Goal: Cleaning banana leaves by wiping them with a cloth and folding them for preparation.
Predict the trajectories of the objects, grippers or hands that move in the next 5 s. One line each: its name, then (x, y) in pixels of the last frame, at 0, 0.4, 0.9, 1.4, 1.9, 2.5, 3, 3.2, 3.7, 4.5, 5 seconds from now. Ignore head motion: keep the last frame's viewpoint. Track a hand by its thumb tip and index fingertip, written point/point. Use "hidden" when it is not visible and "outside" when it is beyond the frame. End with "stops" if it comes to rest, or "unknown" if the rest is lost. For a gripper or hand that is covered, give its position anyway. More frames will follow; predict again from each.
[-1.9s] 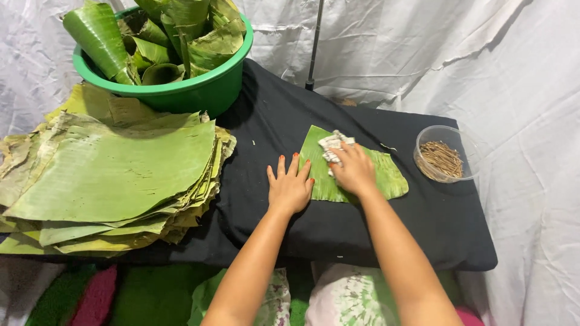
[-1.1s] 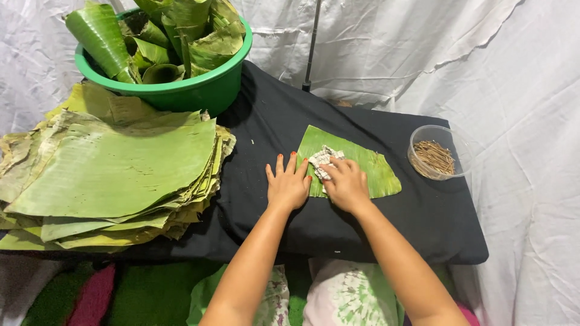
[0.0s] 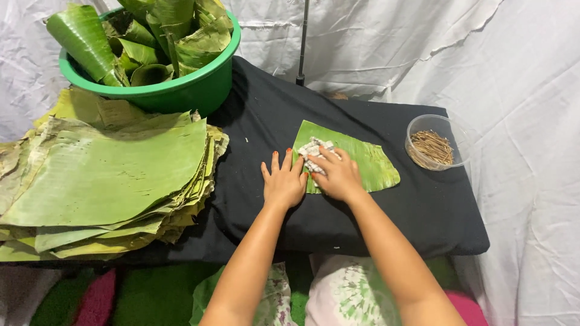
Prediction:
white checkered cloth: (315, 154) (370, 146) (318, 163) (367, 167) (426, 184) (444, 199) stops
cut banana leaf piece: (344, 159) (344, 159) (344, 159) (344, 159) (344, 159) (341, 165) (340, 162) (342, 159) (350, 152) (328, 177) (329, 176)
left hand: (304, 173)/(300, 159) (304, 174)/(300, 158) (303, 173)/(300, 158) (303, 174)/(300, 158) (312, 180)/(307, 162) (307, 183)/(305, 178) (286, 174)/(294, 171) (279, 155)/(289, 152) (276, 121)/(278, 112) (278, 142)/(279, 134) (277, 144)/(280, 132)
right hand: (314, 175)/(310, 159) (368, 163)/(362, 150) (316, 185)/(310, 170) (367, 185)/(361, 172) (429, 203)/(418, 185) (395, 197)/(393, 178) (395, 177)/(396, 179) (407, 165)/(405, 168) (409, 138)/(408, 139) (378, 161)/(380, 152) (379, 161)/(380, 150)

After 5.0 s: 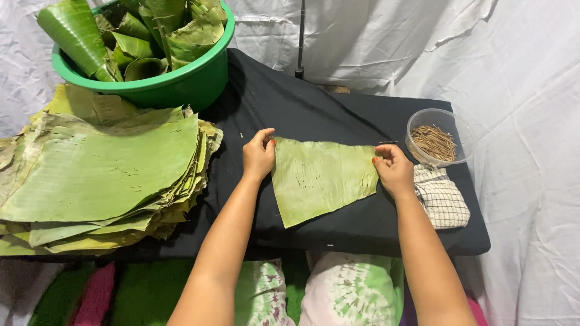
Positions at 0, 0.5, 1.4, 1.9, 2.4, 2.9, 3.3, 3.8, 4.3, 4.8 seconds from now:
cut banana leaf piece: (321, 177) (320, 177) (328, 171) (332, 173) (332, 173) (327, 169) (331, 171) (333, 174) (329, 173) (327, 177)
left hand: (271, 142)/(274, 130) (270, 143)/(272, 131) (291, 172)/(296, 149) (281, 173)/(305, 161) (283, 171)/(305, 157) (290, 168)/(290, 140) (295, 172)/(304, 151) (296, 180)/(320, 161) (291, 185)/(290, 150) (273, 171)/(274, 151)
right hand: (376, 160)/(377, 149) (375, 160)/(376, 149) (379, 159)/(379, 154) (380, 159)/(377, 153) (380, 159)/(377, 153) (381, 160)/(381, 150) (381, 159)/(382, 151) (384, 142)/(359, 139) (373, 151)/(344, 160) (389, 154)/(342, 164)

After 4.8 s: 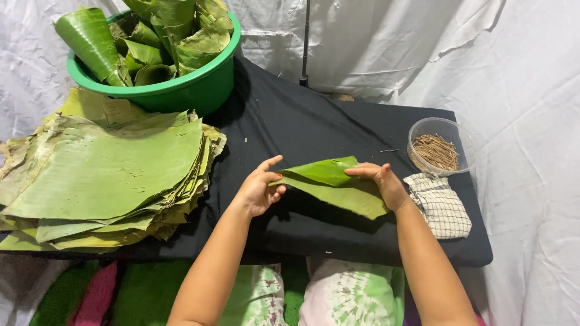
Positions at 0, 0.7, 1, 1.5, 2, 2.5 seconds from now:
cut banana leaf piece: (332, 184) (328, 186) (331, 180) (335, 183) (329, 194) (326, 161)
left hand: (278, 177)/(279, 157) (356, 223)/(358, 215) (335, 198)/(337, 197) (329, 185)/(328, 184) (297, 165)/(302, 162) (290, 170)/(295, 158)
right hand: (394, 162)/(347, 172) (381, 164)/(346, 171) (392, 166)/(352, 171) (370, 171)/(349, 171) (391, 164)/(355, 160) (418, 150)/(382, 148)

